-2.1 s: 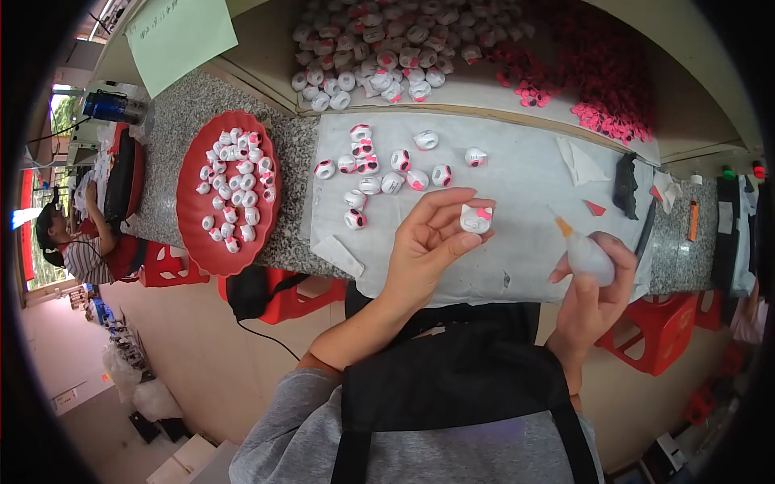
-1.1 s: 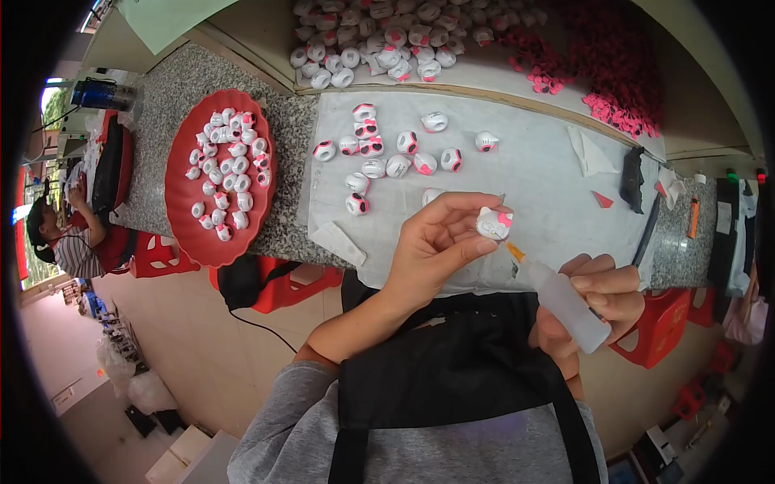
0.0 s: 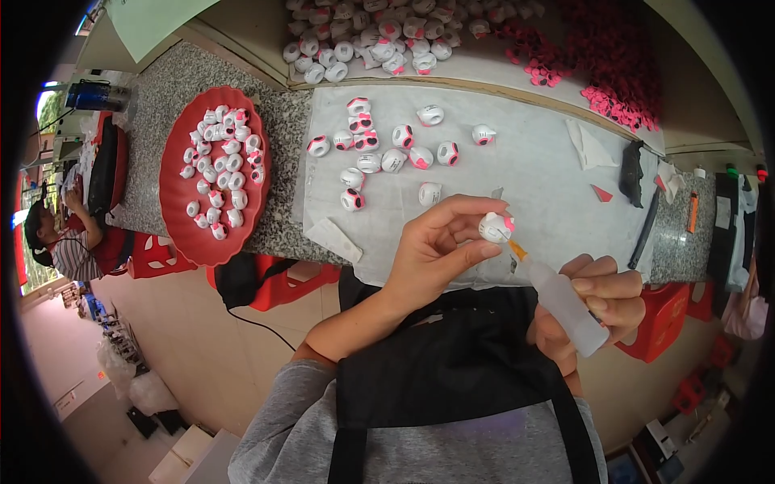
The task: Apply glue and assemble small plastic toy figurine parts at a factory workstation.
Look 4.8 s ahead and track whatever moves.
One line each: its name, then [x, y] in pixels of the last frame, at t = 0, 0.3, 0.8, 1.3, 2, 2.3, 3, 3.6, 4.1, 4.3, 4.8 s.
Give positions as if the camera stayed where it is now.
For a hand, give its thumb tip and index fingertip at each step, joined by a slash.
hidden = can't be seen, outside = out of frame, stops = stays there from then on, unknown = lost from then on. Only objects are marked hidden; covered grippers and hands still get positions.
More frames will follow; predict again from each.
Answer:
glue bottle with orange nozzle: [566, 309] [582, 282] [603, 243] [555, 77] [555, 228] [547, 232] [523, 241] [529, 246] [528, 238] [528, 239] [530, 249]
white toy cat head with pink bow: [495, 227] [496, 228] [449, 186] [425, 180] [464, 203] [479, 215] [484, 228] [486, 245] [486, 235] [486, 234] [487, 250]
tiny pink toy sunglasses: hidden hidden hidden hidden [495, 228] [486, 234] [485, 240] [490, 254] [483, 245] [484, 244] hidden
left hand: [494, 251]/[497, 204] [496, 253]/[503, 211] [453, 210]/[442, 164] [432, 202]/[418, 158] [464, 225]/[460, 185] [471, 236]/[476, 202] [472, 246]/[478, 209] [476, 262]/[478, 238] [473, 251]/[483, 223] [475, 251]/[482, 221] [481, 273]/[482, 242]

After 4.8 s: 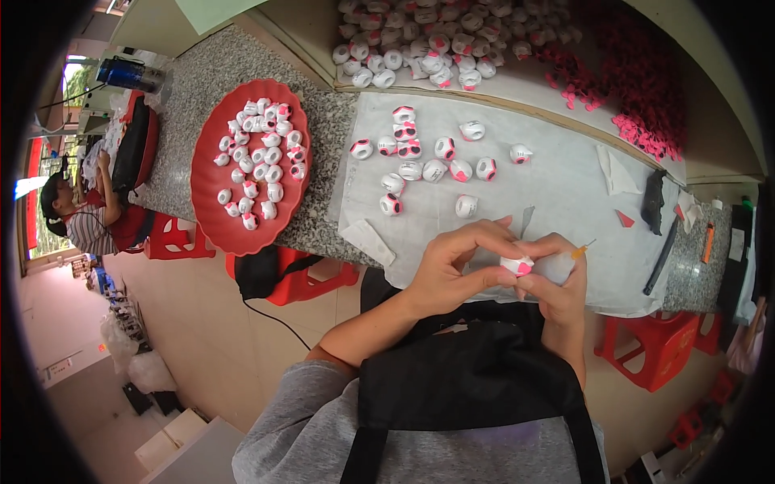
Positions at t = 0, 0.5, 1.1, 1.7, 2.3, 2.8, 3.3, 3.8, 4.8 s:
glue bottle with orange nozzle: [556, 266] [569, 239] [574, 245] [611, 266] [568, 316] [563, 314] [564, 314] [561, 314] [574, 88]
white toy cat head with pink bow: [517, 264] [436, 182] [445, 188] stops
white toy cat head with pink bow: [431, 63] [431, 63] [427, 57] [488, 210] [491, 233] [492, 231] [497, 235] [498, 239] [437, 196]
left hand: [509, 285]/[513, 256] [441, 197]/[442, 174] [432, 68]/[421, 48] [486, 231]/[493, 198] [493, 260]/[492, 212] [494, 257]/[493, 210] [497, 261]/[498, 213] [500, 265]/[509, 225] [447, 221]/[437, 178]
right hand: [517, 278]/[518, 249] [542, 237]/[543, 205] [550, 243]/[554, 211] [599, 273]/[621, 247] [541, 346]/[592, 307] [535, 334]/[589, 309] [542, 329]/[593, 309] [536, 332]/[589, 311] [568, 90]/[572, 71]

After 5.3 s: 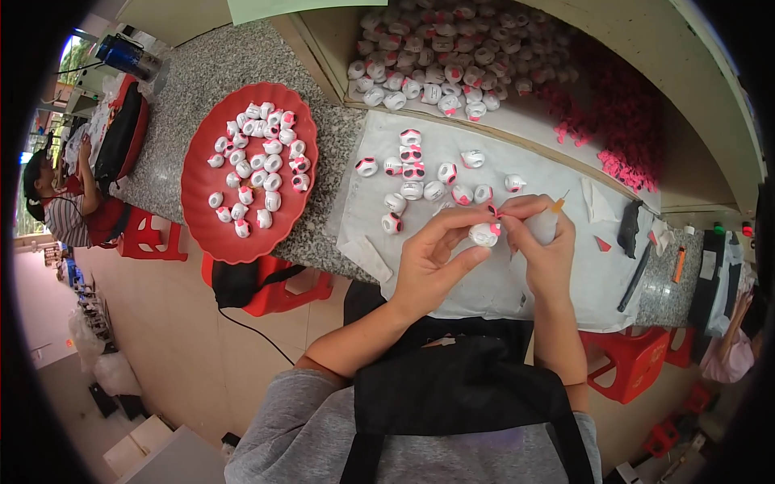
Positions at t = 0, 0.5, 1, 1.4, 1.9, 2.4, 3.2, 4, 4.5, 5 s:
glue bottle with orange nozzle: [542, 225] [549, 269] [549, 275] [546, 270] [531, 274] [534, 279] [534, 272] [551, 273] [556, 275] [597, 289]
white toy cat head with pink bow: [484, 234] [482, 239] [490, 248] [496, 257] [495, 266] [498, 273] [499, 264] [443, 156] [442, 147] [442, 140]
white toy cat head with pink bow: [476, 110] [476, 110] [476, 110] [476, 110] [476, 110] [476, 110] [476, 110] [476, 110] [468, 122] [482, 235]
tiny pink toy sunglasses: [494, 212] [519, 256] [502, 273] [498, 264] [497, 275] [503, 282] [498, 273] hidden hidden [438, 142]
left hand: [485, 253]/[485, 213] [483, 263]/[481, 222] [480, 264]/[488, 233] [485, 274]/[497, 245] [486, 281]/[497, 250] [490, 287]/[499, 263] [488, 280]/[500, 254] [443, 167]/[448, 146] [474, 136]/[468, 117] [477, 250]/[481, 214]
right hand: [508, 221]/[511, 211] [517, 260]/[520, 249] [508, 278]/[517, 270] [507, 269]/[516, 262] [488, 286]/[499, 251] [493, 288]/[504, 262] [501, 276]/[505, 246] [525, 274]/[532, 235] [553, 288]/[556, 254] [593, 302]/[617, 277]

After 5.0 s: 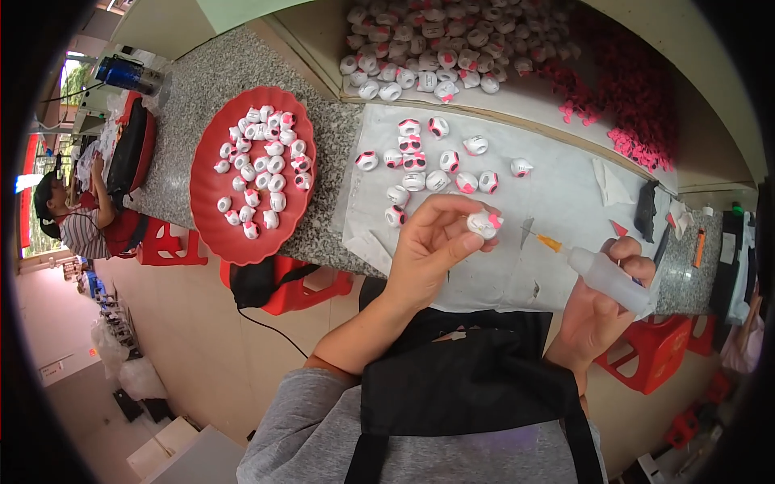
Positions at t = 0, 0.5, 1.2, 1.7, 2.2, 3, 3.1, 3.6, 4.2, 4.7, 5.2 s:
glue bottle with orange nozzle: [608, 278] [566, 329] [562, 326] [559, 328] [560, 327] [559, 326] [556, 325] [578, 310] [562, 91] [572, 208] [572, 268]
white toy cat head with pink bow: [483, 224] [490, 242] [491, 245] [493, 249] [493, 247] [495, 247] [496, 247] [487, 238] [434, 218] [478, 223] [496, 240]
tiny pink toy sunglasses: hidden hidden hidden hidden hidden hidden hidden hidden hidden [530, 200] [518, 262]
left hand: [477, 240]/[481, 202] [486, 265]/[485, 218] [487, 266]/[485, 223] [489, 271]/[488, 225] [491, 272]/[489, 226] [494, 272]/[494, 231] [494, 272]/[496, 232] [483, 261]/[483, 224] [438, 242]/[424, 200] [476, 246]/[470, 202] [489, 259]/[491, 228]
right hand: [603, 293]/[630, 264] [539, 360]/[590, 323] [534, 353]/[589, 324] [537, 356]/[588, 327] [540, 354]/[591, 324] [526, 351]/[583, 325] [529, 350]/[580, 324] [544, 326]/[602, 297] [570, 99]/[562, 78] [537, 204]/[535, 188] [527, 269]/[540, 259]

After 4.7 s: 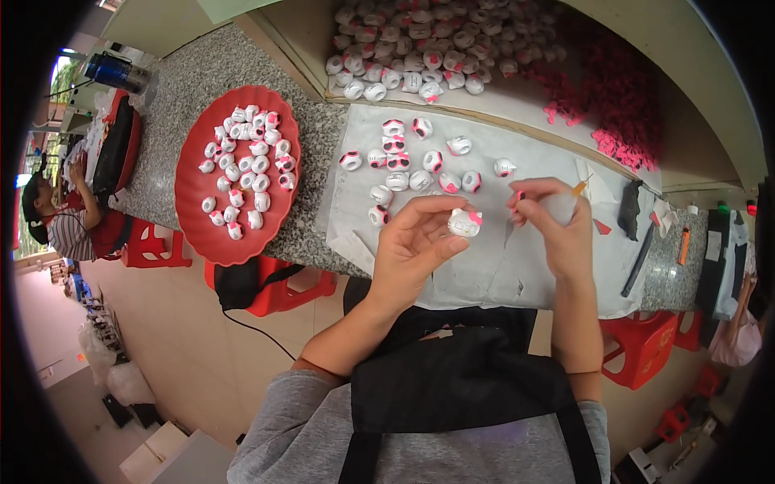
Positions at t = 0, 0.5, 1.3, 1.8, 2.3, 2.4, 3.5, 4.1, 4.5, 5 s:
glue bottle with orange nozzle: [558, 207] [559, 266] [529, 266] [525, 271] [518, 262] [529, 259] [526, 253] [516, 250] [539, 248] [541, 255]
white toy cat head with pink bow: [465, 221] [483, 239] [482, 248] [487, 267] [478, 257] [493, 254] [488, 247] [430, 221] [413, 202] [405, 199]
tiny pink toy sunglasses: [517, 200] [505, 260] [482, 257] [487, 276] [482, 265] [483, 264] [486, 255] hidden hidden hidden
left hand: [463, 245]/[457, 201] [476, 257]/[479, 227] [475, 268]/[482, 233] [477, 280]/[486, 252] [471, 267]/[478, 244] [481, 264]/[490, 244] [474, 260]/[482, 231] [426, 234]/[431, 214] [413, 220]/[421, 204] [416, 117]/[418, 100]
right hand: [523, 203]/[522, 188] [514, 267]/[527, 257] [492, 270]/[511, 239] [482, 283]/[486, 248] [479, 270]/[484, 238] [490, 266]/[498, 236] [491, 258]/[488, 229] [484, 255]/[482, 221] [510, 250]/[510, 229] [514, 254]/[513, 233]

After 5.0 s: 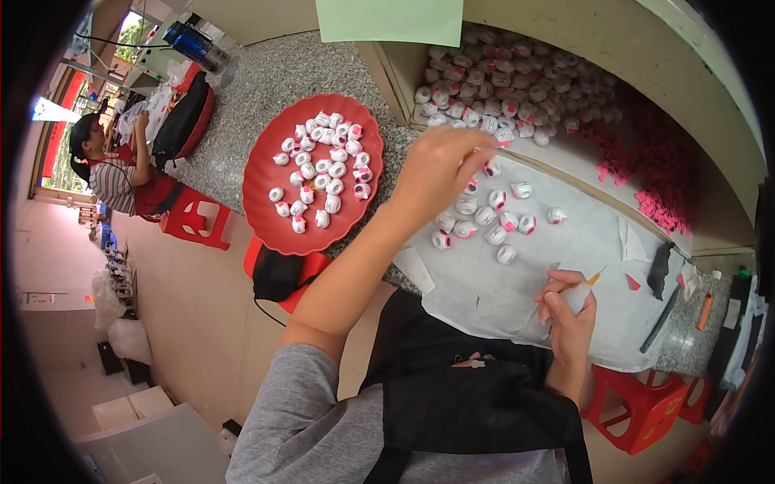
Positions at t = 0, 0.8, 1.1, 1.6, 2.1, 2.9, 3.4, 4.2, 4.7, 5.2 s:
glue bottle with orange nozzle: [574, 298] [584, 283] [614, 294] [580, 344] [572, 346] [568, 348] [565, 346] [623, 221] [601, 144] [604, 160]
white toy cat head with pink bow: hidden [508, 248] [507, 261] [518, 277] [520, 277] [520, 280] [519, 284] [478, 238] [469, 239] [483, 245]
left hand: [486, 157]/[490, 142] [500, 248]/[509, 229] [506, 271]/[516, 247] [515, 292]/[523, 256] [515, 296]/[523, 259] [514, 298]/[523, 260] [512, 302]/[524, 267] [479, 258]/[482, 221] [471, 256]/[469, 222] [484, 264]/[482, 229]
right hand: [550, 293]/[552, 275] [584, 293]/[588, 268] [615, 310]/[624, 278] [561, 361]/[600, 338] [551, 363]/[593, 341] [556, 350]/[592, 343] [542, 356]/[586, 342] [611, 225]/[621, 208] [590, 150]/[591, 135] [599, 166]/[599, 149]

